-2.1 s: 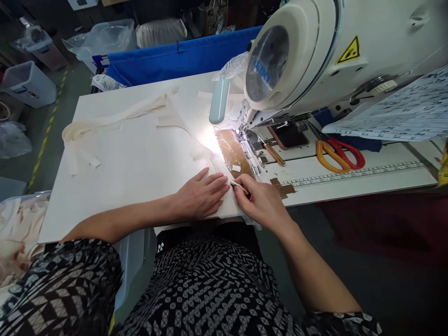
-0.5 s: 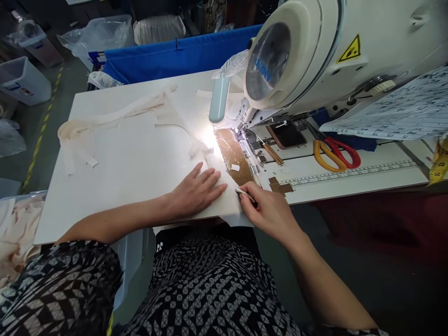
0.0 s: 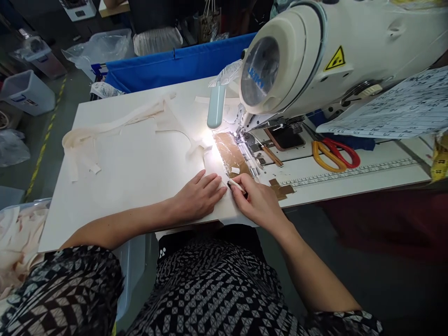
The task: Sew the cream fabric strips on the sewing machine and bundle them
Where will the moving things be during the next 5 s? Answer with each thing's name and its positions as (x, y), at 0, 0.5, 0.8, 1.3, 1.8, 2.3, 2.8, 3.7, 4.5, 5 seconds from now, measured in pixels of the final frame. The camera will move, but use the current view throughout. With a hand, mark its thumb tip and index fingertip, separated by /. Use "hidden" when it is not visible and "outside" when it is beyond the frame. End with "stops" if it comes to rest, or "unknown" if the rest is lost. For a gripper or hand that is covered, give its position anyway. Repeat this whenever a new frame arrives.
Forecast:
small white and black scraper tool: (237, 186) (231, 182) (233, 183) (247, 191) (241, 193) (246, 199) (242, 195) (250, 204) (244, 193) (240, 190)
cream fabric strip: (213, 163) (213, 165) (214, 166) (216, 167) (216, 168) (218, 171) (215, 170) (216, 173) (211, 165) (212, 166)
left hand: (215, 200)/(225, 187) (215, 199)/(225, 187) (216, 198)/(225, 187) (215, 198)/(224, 188) (218, 205)/(229, 192) (213, 193)/(223, 186) (218, 208)/(230, 195) (225, 216)/(236, 203) (216, 197)/(226, 190) (216, 205)/(230, 193)
right hand: (233, 186)/(232, 186) (229, 183)/(227, 184) (229, 183)/(228, 185) (242, 192)/(243, 196) (238, 193)/(236, 196) (245, 200)/(245, 204) (238, 194)/(238, 197) (248, 204)/(248, 207) (241, 194)/(240, 195) (238, 190)/(238, 192)

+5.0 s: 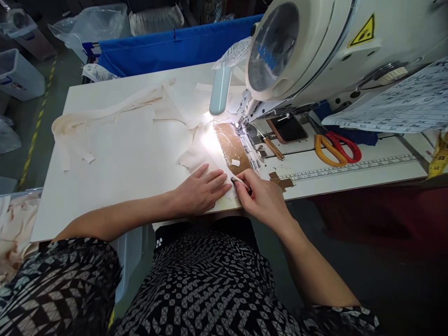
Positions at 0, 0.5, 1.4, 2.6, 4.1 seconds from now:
small white and black scraper tool: (240, 182) (241, 187) (241, 187) (253, 192) (255, 196)
cream fabric strip: (211, 158) (211, 158) (211, 159) (210, 159) (183, 203)
left hand: (215, 197)/(229, 186) (216, 197)/(228, 186) (217, 197)/(230, 187) (219, 197)/(232, 188) (165, 241)/(152, 248)
right hand: (237, 182)/(237, 185) (238, 187)/(238, 191) (238, 187)/(239, 191) (250, 193)/(252, 198) (250, 196)/(251, 192)

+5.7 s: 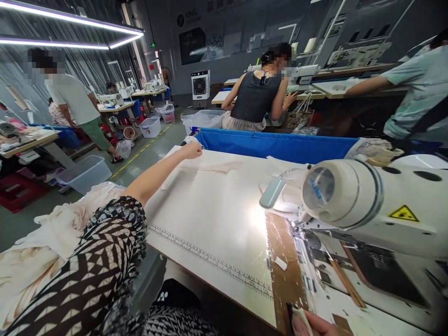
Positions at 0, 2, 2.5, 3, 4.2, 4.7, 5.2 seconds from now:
small white and black scraper tool: hidden hidden hidden outside (249, 244) (256, 253) (253, 259)
cream fabric strip: (203, 166) (226, 292) (261, 310) (249, 286) (242, 284) stops
left hand: (207, 154)/(205, 151) (209, 261)/(203, 257) (246, 257)/(243, 246) (235, 263)/(244, 248) (235, 260)/(244, 246) (234, 262)/(246, 248) (234, 266)/(245, 251)

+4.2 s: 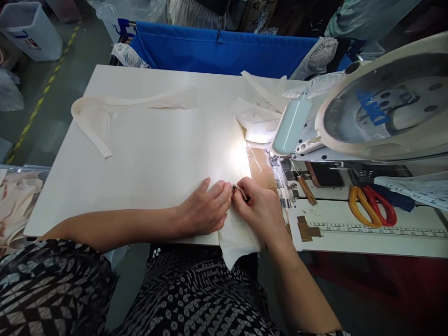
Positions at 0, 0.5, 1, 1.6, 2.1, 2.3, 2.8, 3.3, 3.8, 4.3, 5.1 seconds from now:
small white and black scraper tool: (239, 190) (247, 197) (245, 204) (256, 217) (249, 212) (250, 219) (261, 230) (263, 244) (257, 221) (256, 218) (262, 229)
cream fabric strip: (236, 229) (235, 228) (233, 230) (235, 230) (234, 232) (233, 233) (237, 232) (239, 232) (237, 216) (231, 205) (235, 208)
left hand: (226, 211)/(232, 192) (225, 212)/(234, 193) (225, 215)/(233, 196) (220, 220)/(233, 203) (224, 223)/(237, 208) (225, 223)/(236, 209) (227, 232)/(240, 218) (228, 232)/(241, 219) (232, 219)/(239, 206) (230, 227)/(243, 216) (228, 232)/(244, 222)
right hand: (236, 190)/(242, 198) (244, 196)/(246, 201) (241, 203)/(243, 210) (252, 214)/(252, 219) (246, 210)/(246, 216) (247, 219)/(248, 227) (259, 229)/(258, 235) (265, 246)/(265, 256) (252, 219)/(256, 227) (250, 216)/(257, 225) (260, 229)/(259, 235)

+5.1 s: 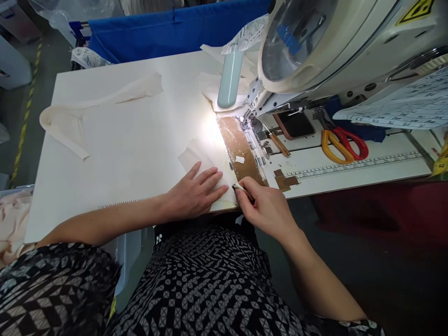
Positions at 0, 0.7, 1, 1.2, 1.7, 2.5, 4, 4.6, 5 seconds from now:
small white and black scraper tool: (241, 189) (240, 189) (237, 181) (234, 180) (244, 197) (231, 177) (240, 194) (236, 183) (238, 180)
cream fabric strip: (215, 177) (213, 163) (210, 161) (209, 161) (210, 162) (203, 153) (206, 155) (206, 151) (208, 152)
left hand: (212, 200)/(225, 187) (203, 180)/(215, 172) (208, 192)/(222, 182) (208, 192)/(222, 182) (209, 196)/(222, 184) (206, 191)/(218, 177) (220, 207)/(227, 192) (216, 195)/(226, 182) (218, 198)/(227, 185)
right hand: (238, 189)/(240, 195) (239, 191)/(244, 199) (233, 182)/(240, 189) (231, 180)/(238, 188) (246, 200)/(250, 207) (227, 178)/(233, 184) (244, 200)/(246, 207) (236, 184)/(239, 188) (240, 183)/(240, 187)

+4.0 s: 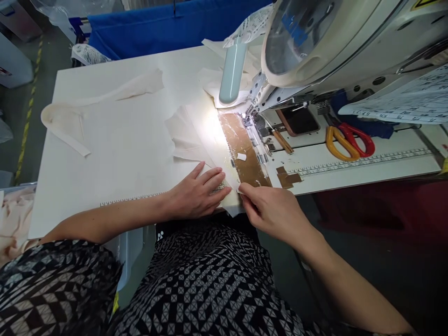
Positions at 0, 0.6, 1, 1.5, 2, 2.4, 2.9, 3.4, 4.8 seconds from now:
small white and black scraper tool: (242, 191) (238, 180) (240, 177) (244, 179) (243, 182) (241, 183) (251, 195) (249, 190) (246, 184)
left hand: (221, 205)/(228, 189) (218, 193)/(227, 179) (220, 195)/(229, 183) (219, 194)/(228, 183) (220, 195)/(229, 183) (221, 195)/(229, 183) (220, 199)/(231, 186) (221, 198)/(233, 186) (228, 200)/(236, 187)
right hand: (245, 197)/(248, 205) (238, 181)/(241, 185) (242, 180)/(242, 184) (243, 181)/(241, 176) (242, 183)/(239, 182) (239, 183)/(237, 184) (251, 196)/(249, 201) (250, 191)/(246, 193) (244, 184)/(242, 188)

